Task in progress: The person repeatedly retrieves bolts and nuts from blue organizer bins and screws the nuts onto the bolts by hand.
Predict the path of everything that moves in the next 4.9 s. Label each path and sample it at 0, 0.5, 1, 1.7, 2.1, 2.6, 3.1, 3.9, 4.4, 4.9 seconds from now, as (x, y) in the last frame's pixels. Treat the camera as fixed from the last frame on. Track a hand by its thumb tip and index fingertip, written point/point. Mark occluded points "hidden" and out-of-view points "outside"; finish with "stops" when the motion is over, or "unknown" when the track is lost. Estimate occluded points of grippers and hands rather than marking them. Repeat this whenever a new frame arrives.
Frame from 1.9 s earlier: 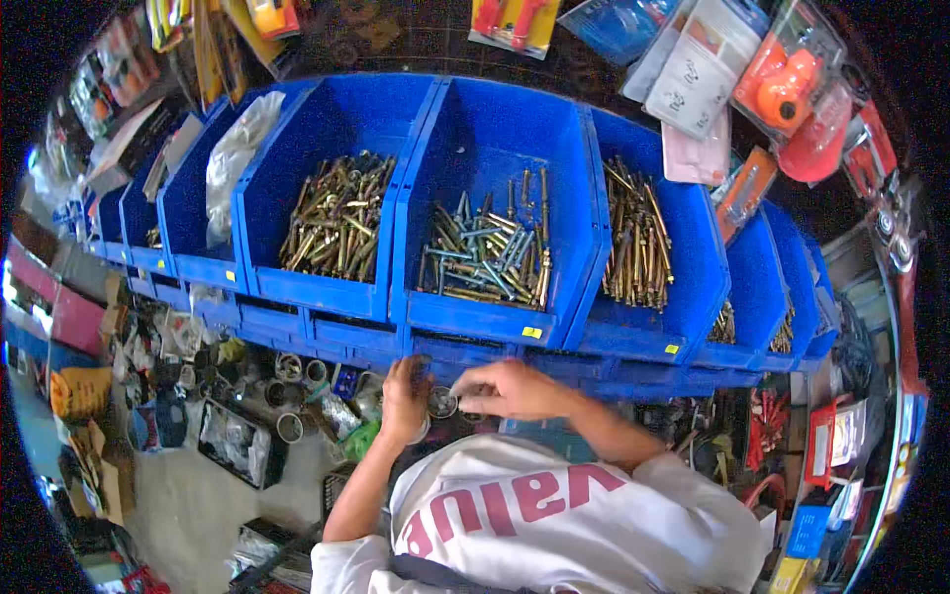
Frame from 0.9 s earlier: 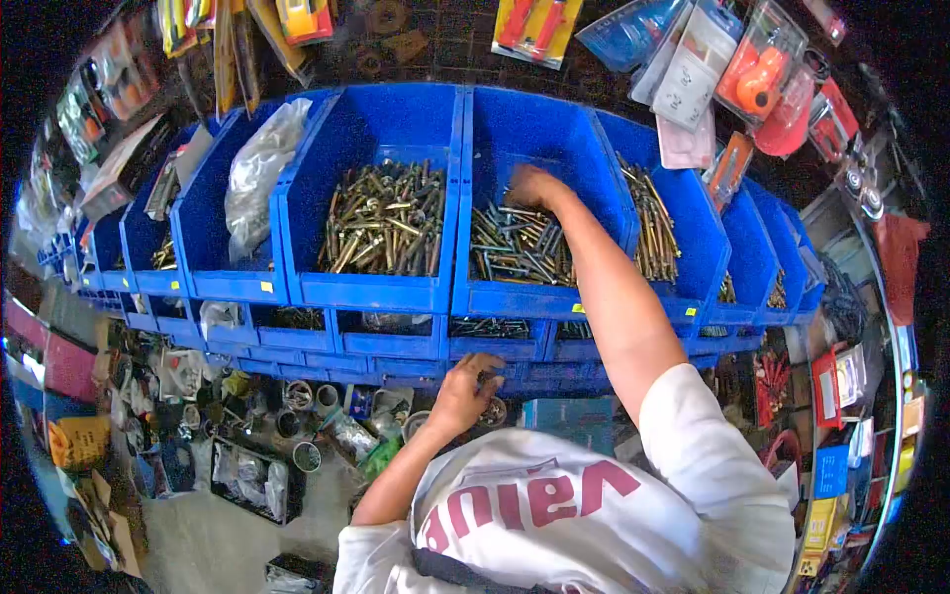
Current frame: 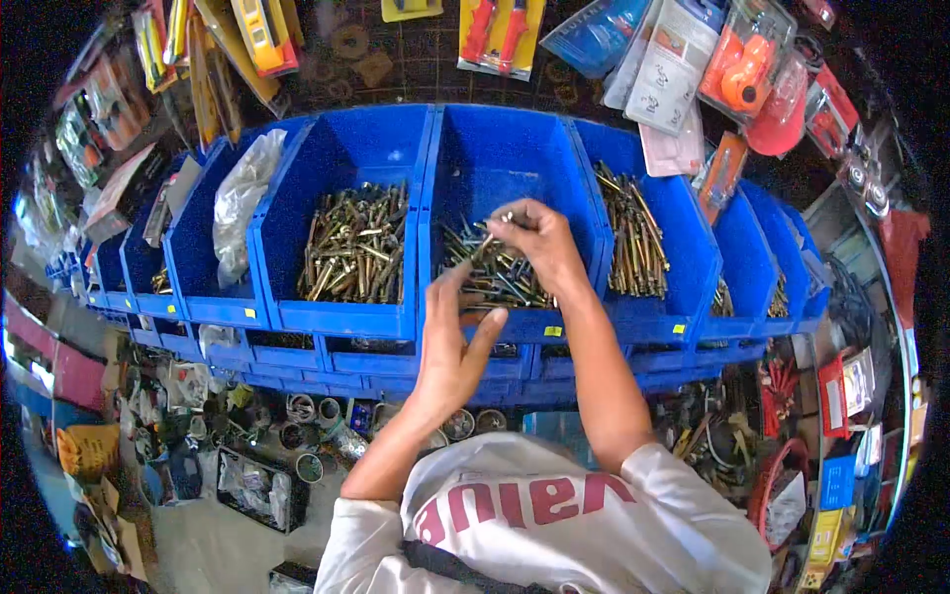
brass sleeve anchor bolt: (487, 241) (507, 252) (490, 325) hidden hidden hidden hidden hidden hidden hidden
brass sleeve anchor bolt: hidden hidden hidden hidden (513, 261) (497, 321) (503, 334) hidden hidden hidden
left hand: (496, 312)/(469, 264) (499, 265)/(494, 270) (477, 345)/(472, 336) (411, 288)/(392, 259) (464, 321)/(451, 291) (481, 340)/(481, 341) (490, 351)/(486, 349) (361, 258)/(331, 237) (416, 328)/(408, 312) (453, 322)/(452, 309)
right hand: (493, 227)/(496, 221) (522, 253)/(513, 245) (522, 307)/(527, 316) (497, 277)/(498, 258) (505, 273)/(510, 263) (520, 321)/(520, 309) (523, 326)/(521, 317) (516, 307)/(520, 304) (510, 247)/(502, 238) (528, 298)/(531, 294)

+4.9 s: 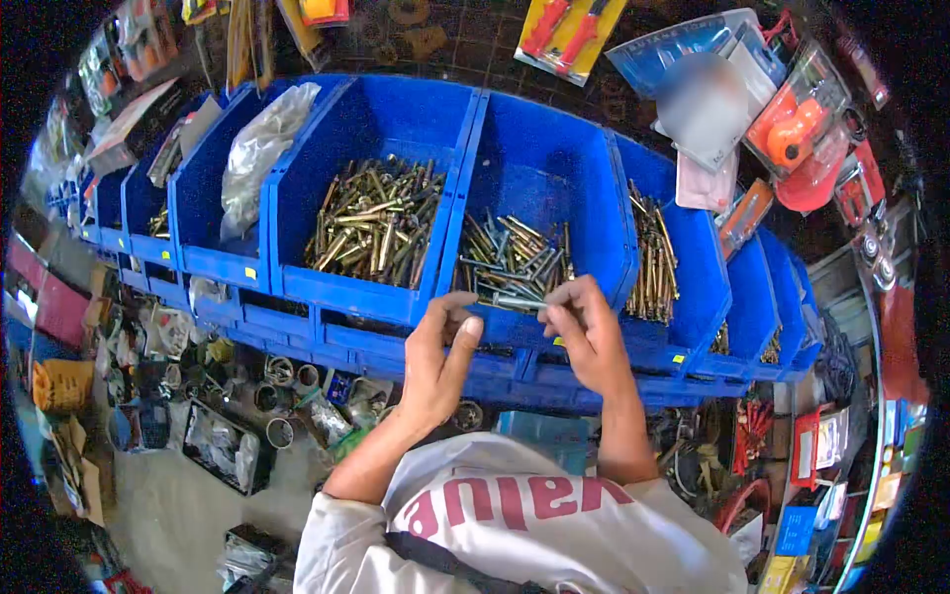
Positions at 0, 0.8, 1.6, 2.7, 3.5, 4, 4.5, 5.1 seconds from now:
silver bolt: (520, 301) (533, 383) (457, 398) hidden hidden hidden hidden hidden
silver bolt: hidden hidden hidden hidden (486, 263) (496, 263) (552, 266) (540, 299)
left hand: (474, 320)/(473, 306) (522, 397)/(521, 387) (454, 415)/(451, 410) (472, 378)/(476, 367) (228, 494)/(283, 356) (424, 562)/(490, 359) (504, 309)/(492, 283) (535, 318)/(528, 319)
right hand: (553, 308)/(555, 305) (550, 375)/(545, 368) (533, 274)/(527, 252) (490, 296)/(474, 280) (488, 275)/(492, 256) (494, 269)/(503, 261) (560, 265)/(556, 257) (555, 279)/(544, 282)

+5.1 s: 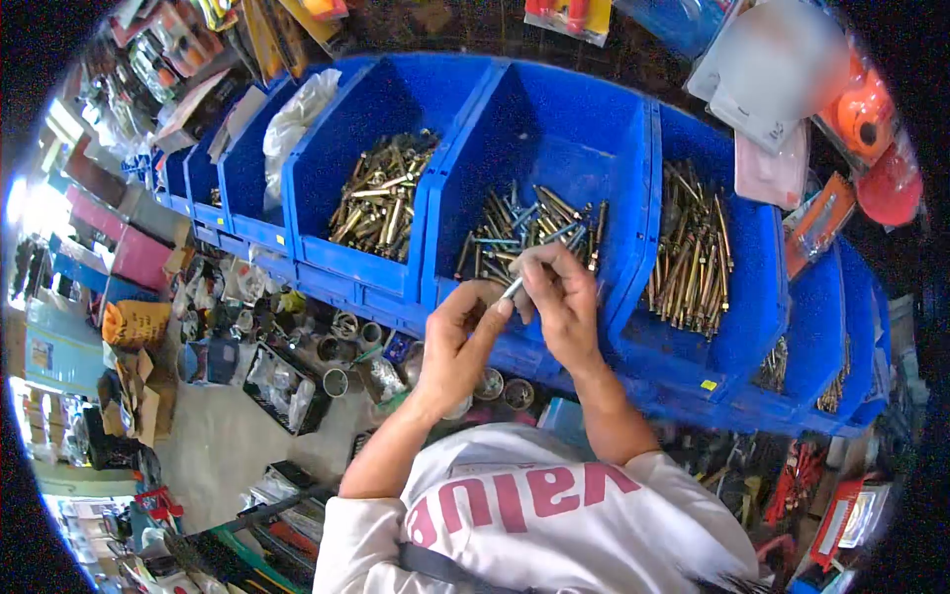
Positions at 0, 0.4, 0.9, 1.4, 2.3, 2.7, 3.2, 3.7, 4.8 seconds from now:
silver bolt: (514, 288) (472, 345) hidden hidden hidden hidden hidden hidden hidden
brass sleeve anchor bolt: hidden hidden hidden hidden hidden hidden (514, 263) (482, 347) (345, 179)
left hand: (508, 308)/(504, 308) (462, 356)/(456, 353) (472, 346)/(463, 317) (481, 348)/(479, 343) (470, 363)/(476, 362) (478, 310)/(484, 307) (489, 344)/(493, 347) (439, 335)/(458, 347) (339, 204)/(319, 177)
right hand: (527, 267)/(518, 270) (531, 278)/(532, 262) (532, 260)/(537, 244) (548, 258)/(548, 249) (488, 379)/(490, 366) (491, 331)/(494, 320) (518, 273)/(534, 263) (500, 359)/(503, 342) (511, 318)/(513, 310)

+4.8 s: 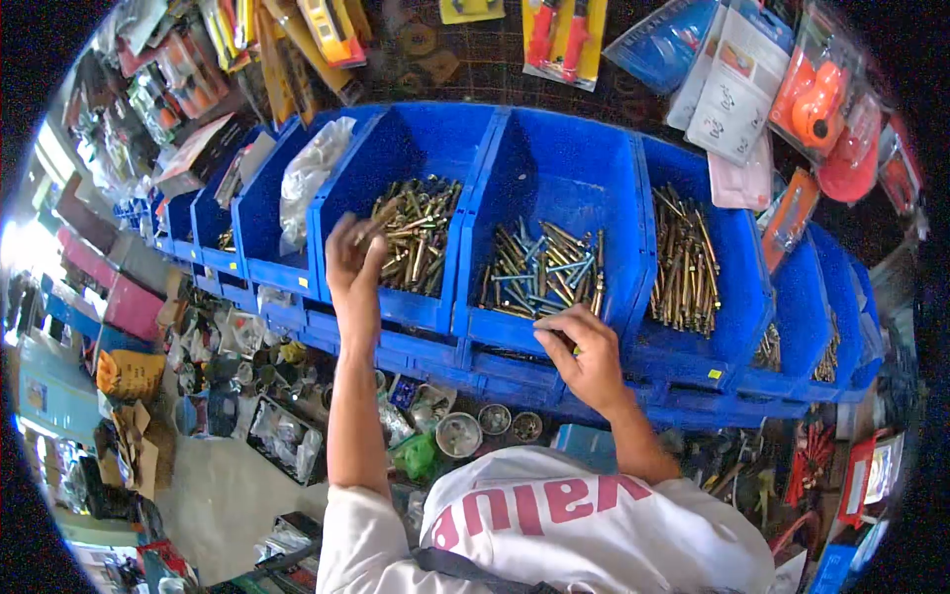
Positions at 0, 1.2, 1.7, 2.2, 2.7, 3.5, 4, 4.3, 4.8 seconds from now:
pair of silver bolts: hidden hidden (535, 291) (529, 364) (516, 391) hidden hidden hidden hidden
left hand: (377, 242)/(353, 217) (371, 247)/(367, 235) (491, 315)/(476, 282) (504, 354)/(508, 349) (485, 384)/(488, 388) (522, 393)/(521, 377) (550, 255)/(559, 244) (552, 233)/(564, 216) (544, 231)/(543, 228)
right hand: (544, 333)/(544, 327) (542, 247)/(536, 241) (543, 282)/(534, 292) (537, 369)/(531, 359) (522, 383)/(519, 384) (535, 356)/(541, 343) (550, 403)/(546, 395) (577, 413)/(572, 405) (579, 414)/(574, 404)

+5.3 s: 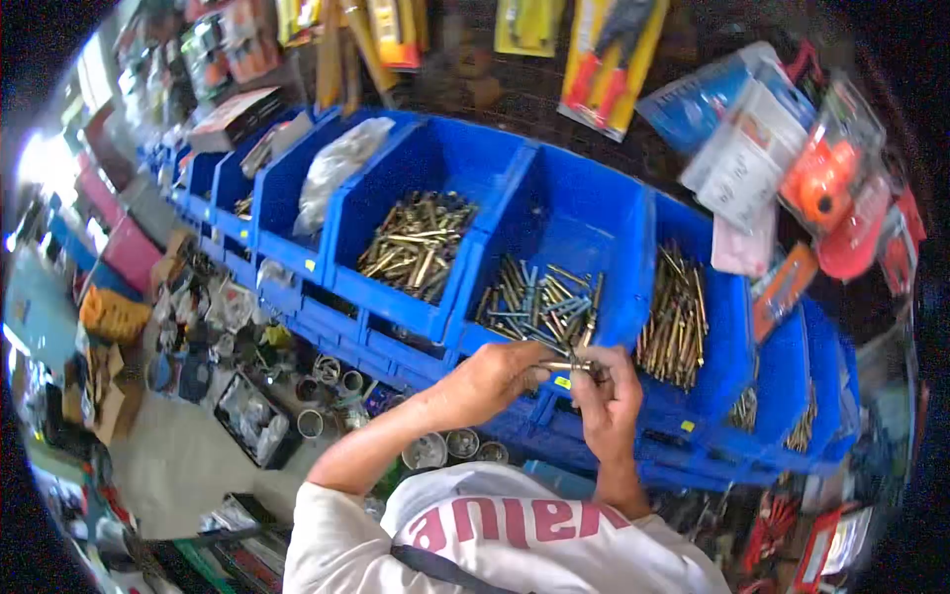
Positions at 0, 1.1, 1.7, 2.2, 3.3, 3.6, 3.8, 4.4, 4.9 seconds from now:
brass sleeve anchor bolt: (561, 365) (404, 339) (423, 331) (403, 308) hidden hidden hidden hidden hidden
silver bolt: hidden hidden hidden hidden (476, 406) (494, 411) (503, 410) (500, 387) hidden
left hand: (542, 380)/(552, 362) (412, 359)/(415, 329) (433, 355)/(436, 325) (406, 320)/(412, 305) (466, 402)/(468, 402) (483, 411)/(487, 415) (489, 410)/(486, 425) (498, 390)/(498, 392) (506, 397)/(508, 386)
right hand: (574, 376)/(582, 356) (441, 333)/(441, 326) (532, 295)/(539, 274) (536, 298)/(538, 286) (484, 418)/(485, 406) (503, 409)/(504, 409) (513, 404)/(510, 408) (509, 433)/(509, 423) (560, 303)/(557, 289)

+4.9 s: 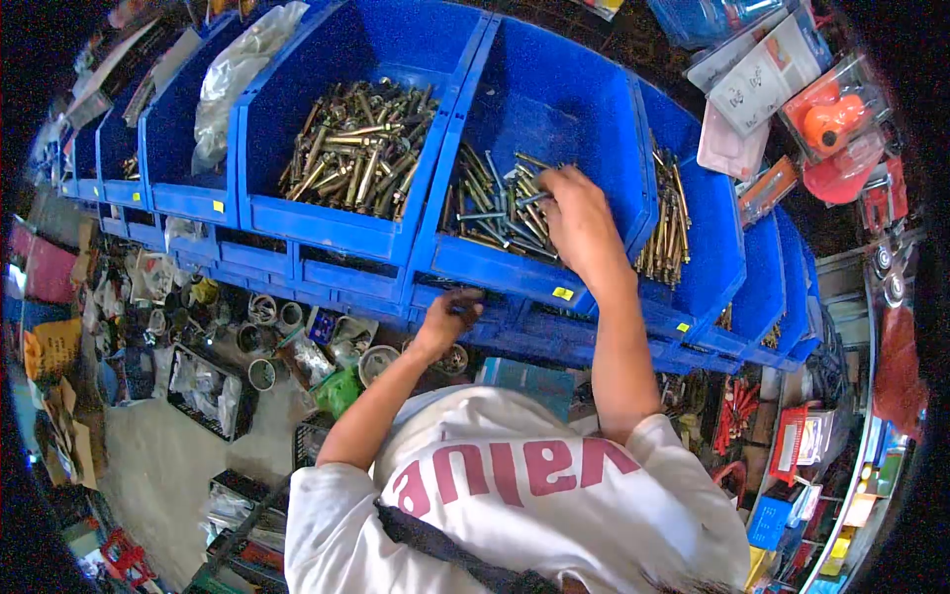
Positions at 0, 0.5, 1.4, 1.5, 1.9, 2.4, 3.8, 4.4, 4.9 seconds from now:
small silver bolt: hidden (522, 178) (497, 353) (494, 354) hidden hidden hidden hidden hidden
brass sleeve anchor bolt: hidden hidden hidden hidden hidden hidden (499, 364) (455, 312) hidden
left hand: (480, 310)/(479, 297) (478, 317)/(478, 303) (491, 349)/(494, 342) (487, 353)/(490, 348) (490, 334)/(486, 322) (562, 211)/(571, 201) (482, 380)/(495, 361) (425, 337)/(440, 318) (401, 152)/(387, 115)
right hand: (551, 201)/(546, 184) (529, 188)/(534, 175) (502, 366)/(495, 352) (498, 364)/(496, 357) (491, 290)/(489, 306) (496, 343)/(492, 336) (523, 351)/(523, 350) (512, 363)/(528, 358) (505, 23)/(531, 22)

